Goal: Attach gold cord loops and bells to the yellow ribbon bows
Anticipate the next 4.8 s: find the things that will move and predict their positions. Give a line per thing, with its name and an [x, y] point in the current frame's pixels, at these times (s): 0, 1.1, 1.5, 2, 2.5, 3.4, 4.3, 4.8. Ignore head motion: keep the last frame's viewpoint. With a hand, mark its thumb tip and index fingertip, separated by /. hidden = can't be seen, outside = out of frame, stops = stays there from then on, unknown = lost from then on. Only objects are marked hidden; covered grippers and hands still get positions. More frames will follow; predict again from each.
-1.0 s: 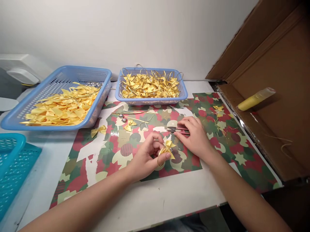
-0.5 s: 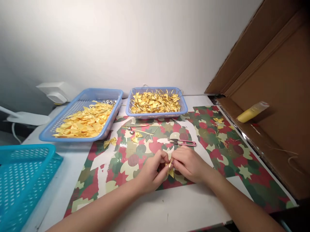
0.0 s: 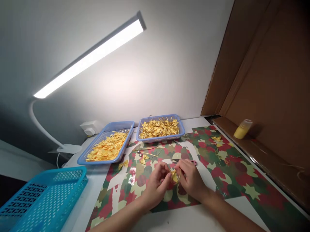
yellow ribbon bow: [174, 176] [143, 162] [136, 163] stops
gold cord loop: [178, 180] [181, 167] [176, 166] [166, 173] [155, 181] [158, 171] [163, 175] [161, 175]
left hand: [171, 173]/[169, 175] [142, 159]/[142, 155] [138, 162]/[140, 162] [142, 166]/[144, 165] [151, 175]/[151, 176] [157, 164]/[153, 175] [163, 175]/[164, 176] [162, 173]/[161, 176]
right hand: [177, 165]/[179, 175] [179, 161]/[178, 163] [175, 163]/[174, 165] [155, 169]/[157, 172] [160, 163]/[158, 162] [161, 168]/[159, 163] [165, 170]/[164, 174] [161, 174]/[162, 174]

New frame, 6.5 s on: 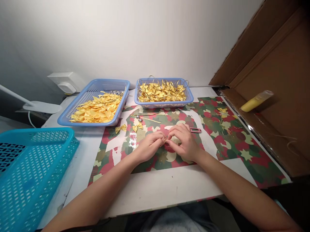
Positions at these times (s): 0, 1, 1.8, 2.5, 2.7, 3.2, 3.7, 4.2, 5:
left hand: [163, 140]/[159, 146] [168, 144]/[161, 150] [163, 138]/[158, 145] [161, 139]/[158, 146] [161, 138]/[161, 142] [157, 135]/[160, 135] [159, 135]/[161, 136] [157, 134]/[160, 136] [156, 132]/[157, 133]
right hand: [168, 139]/[170, 142] [167, 139]/[170, 143] [167, 141]/[169, 142] [169, 139]/[171, 143] [169, 140]/[172, 143] [170, 147]/[174, 148] [162, 144]/[164, 144] [163, 146]/[165, 146] [170, 141]/[169, 148]

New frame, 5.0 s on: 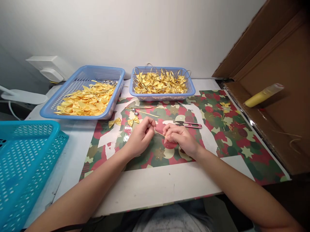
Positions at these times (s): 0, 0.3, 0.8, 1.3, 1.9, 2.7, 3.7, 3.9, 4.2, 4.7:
pink thread snips: [189, 125] [189, 125] [189, 125] [189, 125] [189, 125] [189, 125] [182, 124] [173, 129] [170, 132] [169, 132]
gold cord loop: [160, 133] [160, 134] [167, 137] [171, 137] [164, 133] [160, 134] [156, 131] [157, 131] stops
left hand: [153, 127]/[154, 129] [152, 128]/[153, 128] [153, 126]/[155, 127] [172, 137]/[170, 141] [166, 130]/[166, 133] [159, 122]/[156, 127] [149, 119]/[148, 121] [153, 119]/[151, 122] [156, 121]/[155, 122] [157, 122]/[155, 124]
right hand: [168, 137]/[167, 145] [168, 137]/[168, 145] [169, 132]/[167, 140] [168, 129]/[164, 135] [163, 137]/[163, 143] [164, 139]/[165, 145] [181, 126]/[183, 126] [176, 131]/[177, 131] [173, 134]/[174, 133] [172, 132]/[174, 133]

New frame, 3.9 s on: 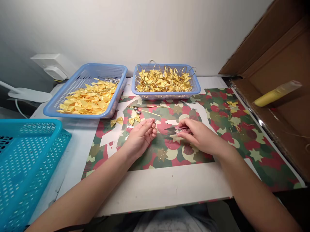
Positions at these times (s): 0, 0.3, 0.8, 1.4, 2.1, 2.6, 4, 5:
pink thread snips: [177, 130] [173, 132] [172, 132] [185, 118] stops
yellow ribbon bow: [134, 119] [134, 119] [134, 119] [134, 119] [134, 119] [134, 119] [134, 119] [170, 122]
gold cord loop: [160, 131] [161, 131] [162, 132] [160, 128] [154, 124] [146, 119] [171, 160] [183, 141]
left hand: [155, 119]/[153, 122] [159, 121]/[157, 122] [160, 122]/[158, 123] [158, 121]/[156, 123] [153, 118]/[150, 120] [148, 114]/[143, 116] [173, 170]/[170, 178] [173, 124]/[163, 124]
right hand: [179, 132]/[180, 132] [176, 134]/[177, 133] [175, 132]/[177, 134] [186, 119]/[186, 118] [219, 127]/[213, 127] [184, 161]/[182, 137] [172, 129]/[167, 138] [180, 128]/[178, 136]

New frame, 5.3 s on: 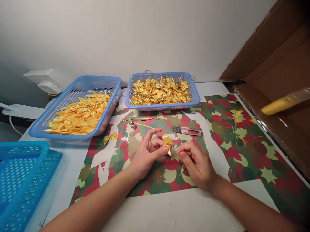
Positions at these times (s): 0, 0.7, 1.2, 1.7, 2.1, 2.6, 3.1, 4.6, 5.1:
yellow ribbon bow: [168, 143] [173, 150] [172, 149] [170, 149] [171, 149] [171, 149] [171, 150] [172, 153] [173, 152]
gold cord loop: [181, 164] [179, 154] [179, 155] [178, 163] [178, 164] [178, 164] [178, 164] [178, 146] [178, 145]
left hand: [168, 148]/[163, 134] [175, 155]/[172, 152] [174, 158]/[172, 152] [169, 151]/[170, 144] [170, 152]/[171, 144] [170, 152]/[171, 144] [169, 152]/[171, 144] [170, 154]/[172, 148] [171, 154]/[172, 147]
right hand: [180, 151]/[179, 156] [180, 145]/[177, 149] [181, 145]/[179, 149] [180, 154]/[177, 159] [179, 154]/[177, 160] [180, 154]/[178, 160] [180, 154]/[178, 160] [178, 155]/[178, 162] [176, 154]/[177, 162]

